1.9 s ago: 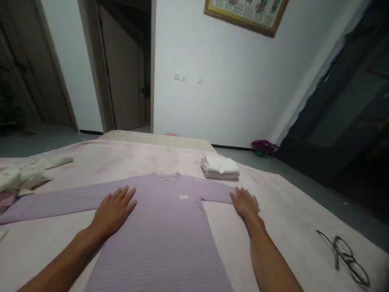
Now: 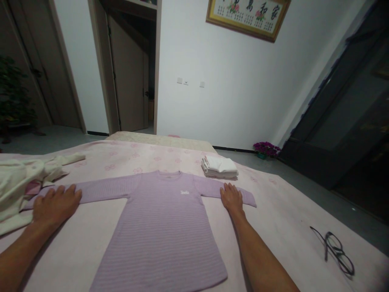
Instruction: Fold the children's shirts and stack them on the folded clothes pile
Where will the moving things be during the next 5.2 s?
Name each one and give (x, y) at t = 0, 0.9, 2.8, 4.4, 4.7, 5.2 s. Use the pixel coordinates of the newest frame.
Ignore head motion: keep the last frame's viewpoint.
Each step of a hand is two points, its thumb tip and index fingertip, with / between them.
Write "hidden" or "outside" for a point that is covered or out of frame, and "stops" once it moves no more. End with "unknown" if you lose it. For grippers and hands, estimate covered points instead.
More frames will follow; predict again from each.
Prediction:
lilac ribbed long-sleeve children's shirt: (164, 219) (164, 219) (161, 220) (168, 226) (174, 225) (169, 226)
right hand: (223, 189)/(225, 183) (201, 189)/(202, 180) (179, 212)/(178, 199) (189, 172)/(188, 170) (190, 170)/(188, 169) (168, 193)/(157, 188)

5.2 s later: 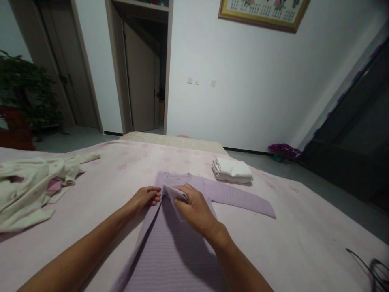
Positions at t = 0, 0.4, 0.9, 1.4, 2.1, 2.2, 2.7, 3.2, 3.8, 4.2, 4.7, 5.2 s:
lilac ribbed long-sleeve children's shirt: (177, 232) (178, 225) (179, 215) (179, 238) (181, 221) (181, 221) (181, 220) (181, 226) stops
right hand: (178, 200)/(165, 193) (166, 224)/(153, 218) (158, 245)/(149, 243) (170, 219)/(161, 222) (150, 260)/(147, 252) (149, 260)/(146, 252) (150, 262)/(148, 253) (134, 291)/(135, 278) outside (145, 291)/(139, 267) outside/(136, 270) unknown

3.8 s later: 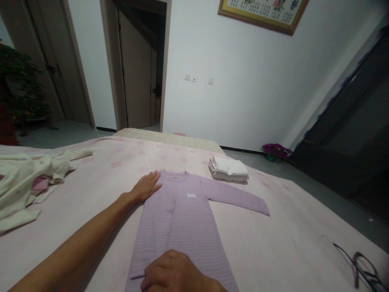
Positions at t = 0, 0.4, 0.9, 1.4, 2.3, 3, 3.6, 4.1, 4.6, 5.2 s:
left hand: (161, 185)/(160, 175) (169, 196)/(167, 184) (170, 205)/(169, 190) (166, 188)/(161, 177) (211, 244)/(209, 250) (222, 250)/(219, 247) (193, 284)/(198, 282) (201, 276)/(202, 279) (202, 281)/(204, 281) (171, 198)/(174, 195)
right hand: outside outside/(135, 269) outside/(131, 272) unknown

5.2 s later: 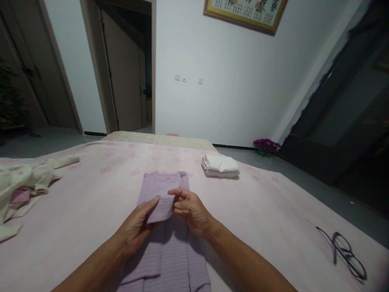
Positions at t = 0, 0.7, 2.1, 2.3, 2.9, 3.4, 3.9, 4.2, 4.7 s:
left hand: (162, 198)/(165, 196) (178, 219)/(180, 214) (181, 231)/(181, 222) (183, 238)/(185, 228) (182, 249)/(180, 244) (168, 243)/(170, 249) (164, 230)/(167, 212) (158, 244)/(165, 224) (170, 271)/(183, 238)
right hand: (175, 206)/(171, 192) (183, 177)/(180, 177) (195, 206)/(189, 203) (196, 188)/(191, 183) (183, 180)/(181, 175) (166, 215)/(165, 196) (162, 261)/(164, 223) (161, 272)/(162, 234) (166, 200)/(170, 187)

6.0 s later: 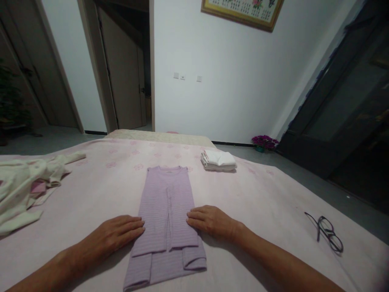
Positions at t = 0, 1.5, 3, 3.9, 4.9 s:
lilac ribbed long-sleeve children's shirt: (167, 213) (167, 193) stops
left hand: (129, 234)/(147, 231) (147, 193)/(145, 187) (167, 229)/(165, 234) (128, 217)/(145, 194) (136, 213)/(151, 195)

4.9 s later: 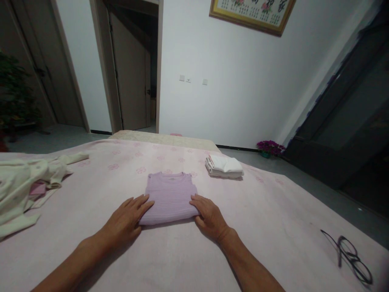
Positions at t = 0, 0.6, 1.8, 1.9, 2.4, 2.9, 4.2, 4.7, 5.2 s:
left hand: (136, 222)/(153, 203) (139, 222)/(151, 204) (145, 201)/(148, 204) (147, 195)/(148, 199) (150, 187)/(147, 187) (163, 192)/(164, 180) (158, 201)/(158, 189) (151, 195)/(146, 186) (151, 194)/(143, 183)
right hand: (201, 218)/(190, 203) (195, 216)/(188, 200) (196, 200)/(192, 199) (195, 199)/(192, 194) (193, 192)/(196, 183) (183, 190)/(181, 178) (191, 191)/(192, 182) stops

